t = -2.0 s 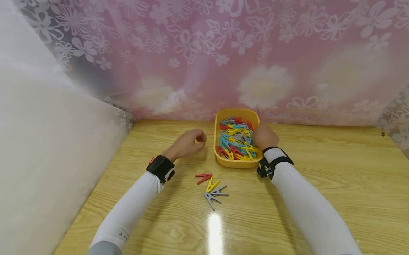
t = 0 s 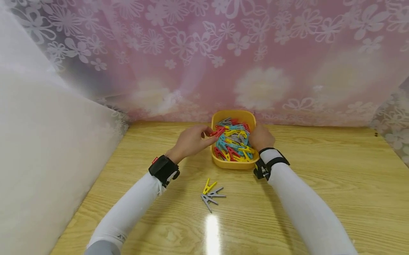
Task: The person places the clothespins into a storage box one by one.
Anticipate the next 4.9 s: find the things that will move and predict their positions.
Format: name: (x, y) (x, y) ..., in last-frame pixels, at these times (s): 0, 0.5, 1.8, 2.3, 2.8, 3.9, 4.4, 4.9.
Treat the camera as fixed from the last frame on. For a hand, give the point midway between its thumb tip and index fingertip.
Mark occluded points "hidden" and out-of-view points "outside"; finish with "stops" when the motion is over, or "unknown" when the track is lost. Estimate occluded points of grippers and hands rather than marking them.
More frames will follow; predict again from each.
red clothespin: (218, 132) (233, 123) hidden hidden hidden hidden hidden hidden
yellow clothespin: (208, 187) (208, 187) (208, 187) (208, 186) (207, 185) (237, 129) stops
left hand: (218, 138) (237, 125) (211, 171) (213, 184) (213, 183) (235, 124) (226, 137) (220, 168)

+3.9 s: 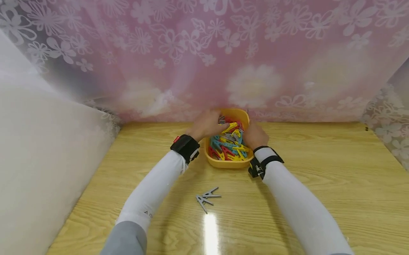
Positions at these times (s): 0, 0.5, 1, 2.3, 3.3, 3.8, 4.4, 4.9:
gray clothespin: (212, 194) (212, 194) (212, 194) (212, 174) hidden hidden hidden hidden
left hand: (228, 123) (218, 136) (213, 168) (220, 177) (232, 126) (222, 145) (211, 195) (212, 207)

